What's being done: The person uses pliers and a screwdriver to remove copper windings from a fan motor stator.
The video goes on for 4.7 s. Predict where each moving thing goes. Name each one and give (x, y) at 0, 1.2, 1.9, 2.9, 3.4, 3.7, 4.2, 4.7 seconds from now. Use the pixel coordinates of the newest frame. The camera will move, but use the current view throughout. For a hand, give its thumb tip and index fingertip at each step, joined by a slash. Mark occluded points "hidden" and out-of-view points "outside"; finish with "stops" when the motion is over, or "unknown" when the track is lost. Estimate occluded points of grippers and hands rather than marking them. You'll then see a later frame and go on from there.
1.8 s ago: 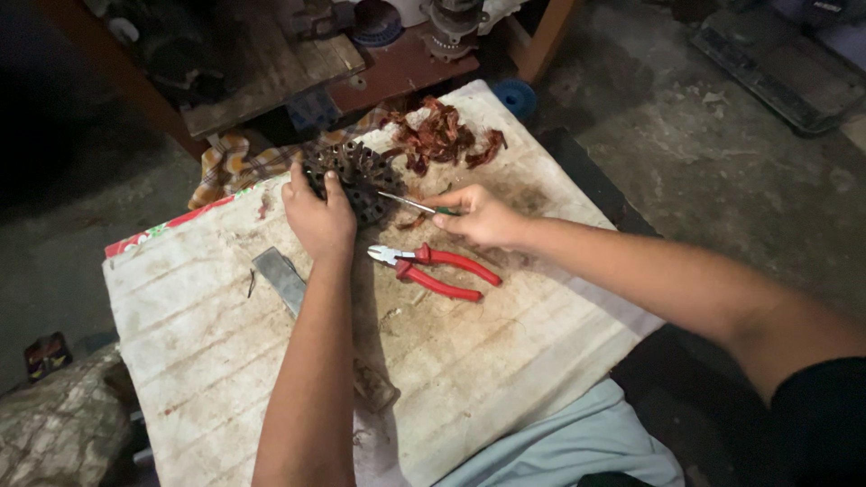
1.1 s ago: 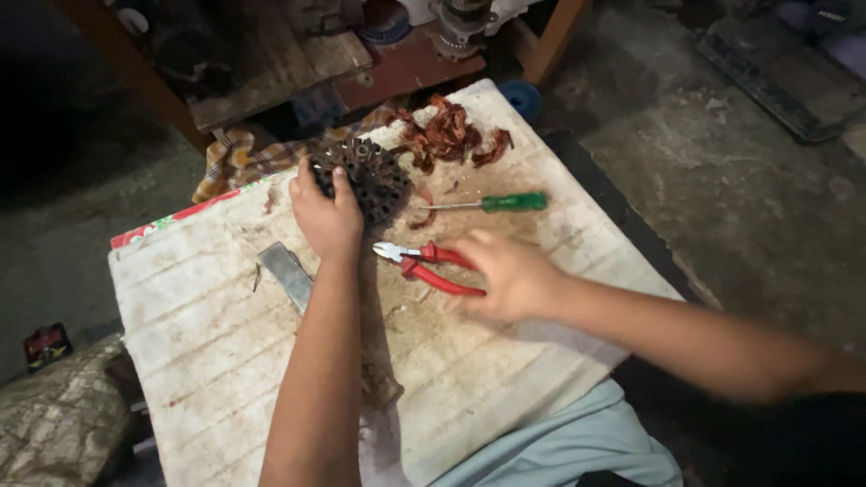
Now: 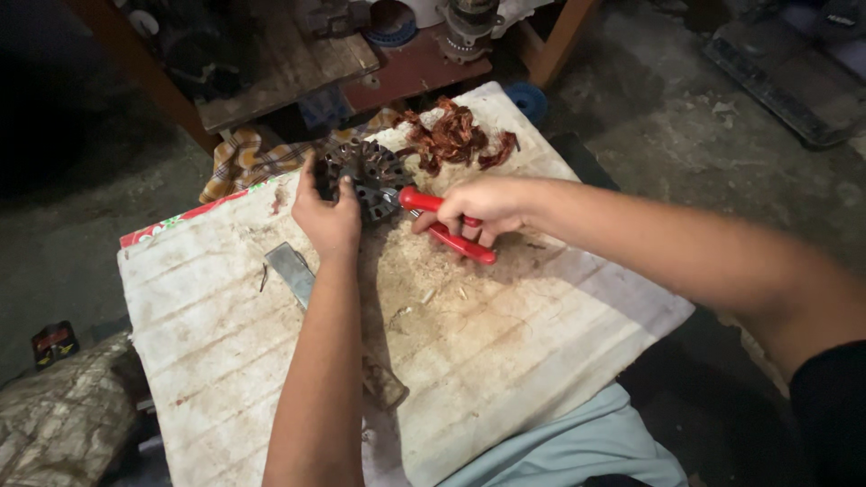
right hand: (454, 225)/(424, 232) (453, 244)/(441, 219) (454, 229)/(440, 198) (458, 236)/(445, 236) (442, 230)/(423, 229) (452, 226)/(441, 198) (459, 224)/(452, 201) (457, 237)/(444, 233)

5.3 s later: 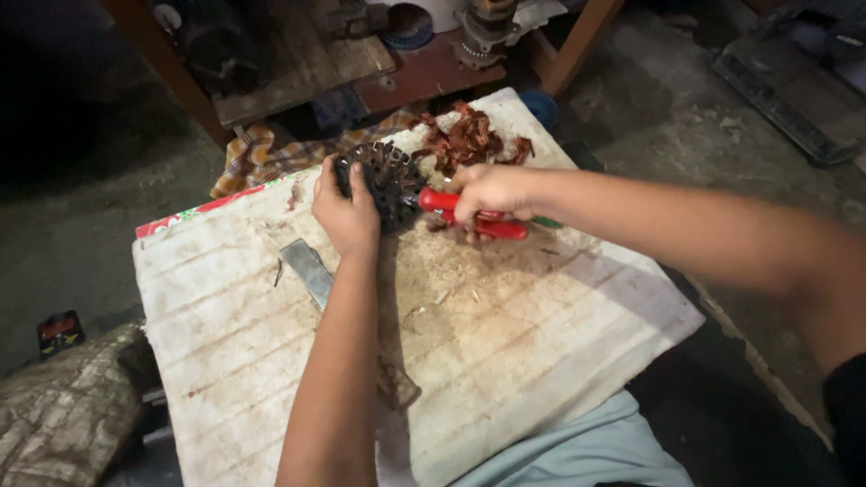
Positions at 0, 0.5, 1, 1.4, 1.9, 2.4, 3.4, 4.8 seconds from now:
red-handled cutting pliers: (456, 211) (456, 206) (466, 209) (458, 185) (457, 259) (470, 244) (458, 249) (415, 222)
left hand: (354, 166)/(332, 157) (355, 167)/(340, 158) (354, 165)/(335, 155) (353, 166)/(336, 156) (352, 165)/(332, 157) (364, 172)/(352, 159) (370, 176)/(354, 163) (367, 169)/(351, 166)
right hand: (466, 222)/(452, 217) (484, 227)/(470, 195) (480, 234)/(458, 230) (491, 217)/(457, 183) (487, 273)/(460, 259) (496, 261)/(471, 244) (462, 275)/(457, 231) (421, 196)/(422, 198)

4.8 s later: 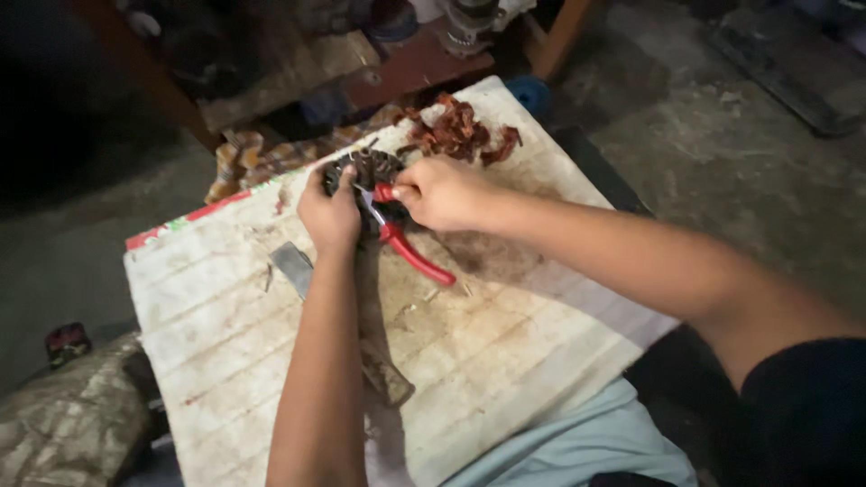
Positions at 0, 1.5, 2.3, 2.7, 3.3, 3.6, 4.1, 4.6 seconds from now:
red-handled cutting pliers: (396, 221) (438, 216) (449, 261) stops
green-handled screwdriver: (485, 194) (485, 194) (477, 208) (458, 210) (457, 200) (452, 206) (453, 208) (445, 204)
left hand: (349, 169)/(333, 167) (327, 168)/(330, 157) (341, 164)/(323, 158) (340, 166)/(326, 162) (331, 161)/(325, 161) stops
right hand: (401, 195)/(403, 196) (450, 237)/(433, 203) (486, 230)/(489, 206) (469, 218)/(466, 204) (472, 225)/(446, 192) (450, 216)/(438, 204) (448, 218)/(432, 210) (447, 219)/(425, 200)

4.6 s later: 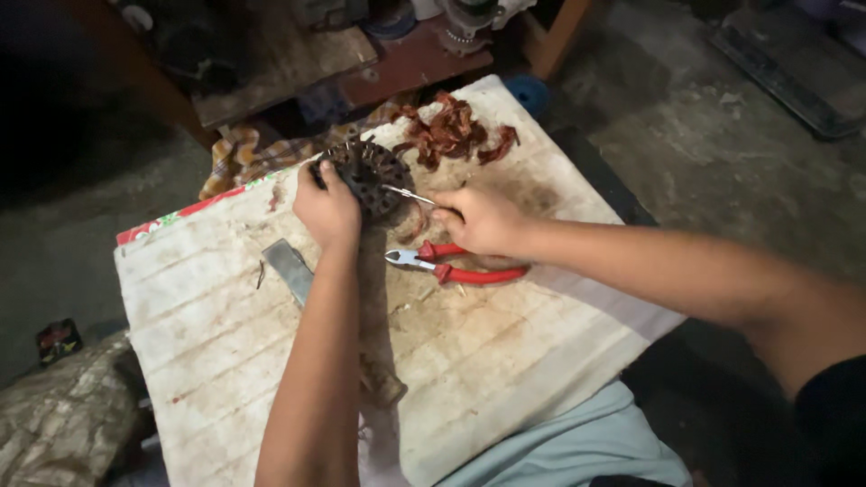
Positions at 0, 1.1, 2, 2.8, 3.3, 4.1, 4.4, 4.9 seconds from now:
red-handled cutting pliers: (447, 262) (447, 262) (447, 262) (447, 262) (447, 262) (447, 262) (423, 286) (417, 227)
green-handled screwdriver: (441, 206) (429, 199) (428, 196) (424, 217) (424, 193) (500, 178) stops
right hand: (443, 220)/(421, 201) (450, 219)/(416, 186) (454, 220)/(410, 199) (421, 208)/(401, 220) (444, 205)/(416, 185) (422, 314)/(438, 248) (434, 314)/(439, 298) (450, 230)/(416, 224)

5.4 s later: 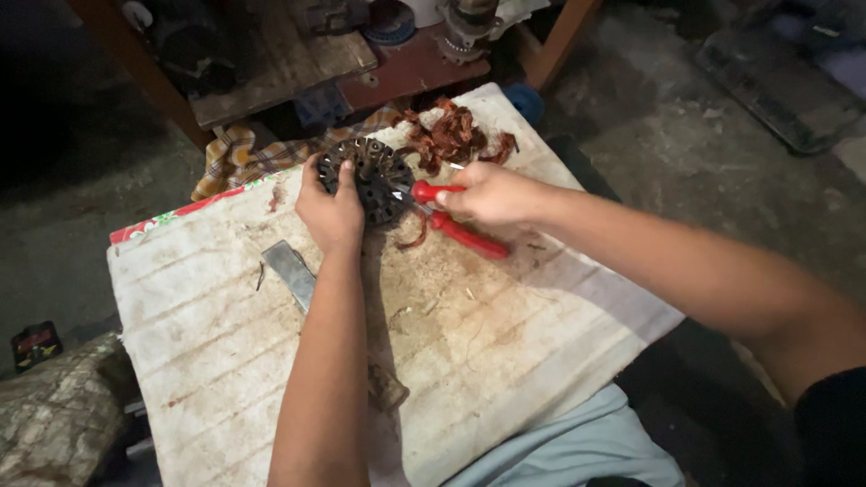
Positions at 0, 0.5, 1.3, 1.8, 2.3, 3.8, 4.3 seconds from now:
right hand: (440, 203)/(447, 217) (439, 218)/(446, 229) (432, 224)/(446, 236) (430, 220)/(448, 224) (437, 230)/(447, 203) (440, 244)/(452, 232) (460, 235)/(465, 229)

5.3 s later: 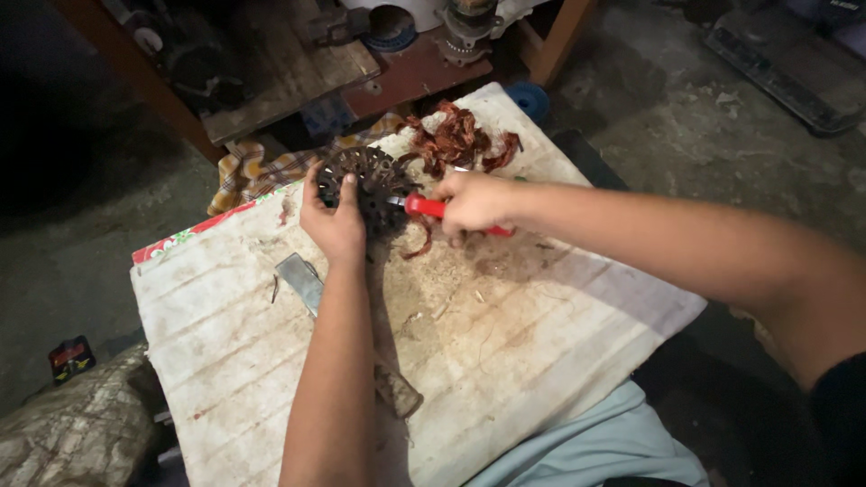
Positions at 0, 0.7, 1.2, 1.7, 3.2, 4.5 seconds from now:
red-handled cutting pliers: (436, 210) (441, 231) (448, 232) (484, 198) (457, 218) (458, 219)
right hand: (452, 239)/(432, 222) (432, 247)/(443, 251) (457, 241)/(439, 251) (487, 211)/(461, 200) (480, 240)/(430, 232) (484, 233)/(431, 238)

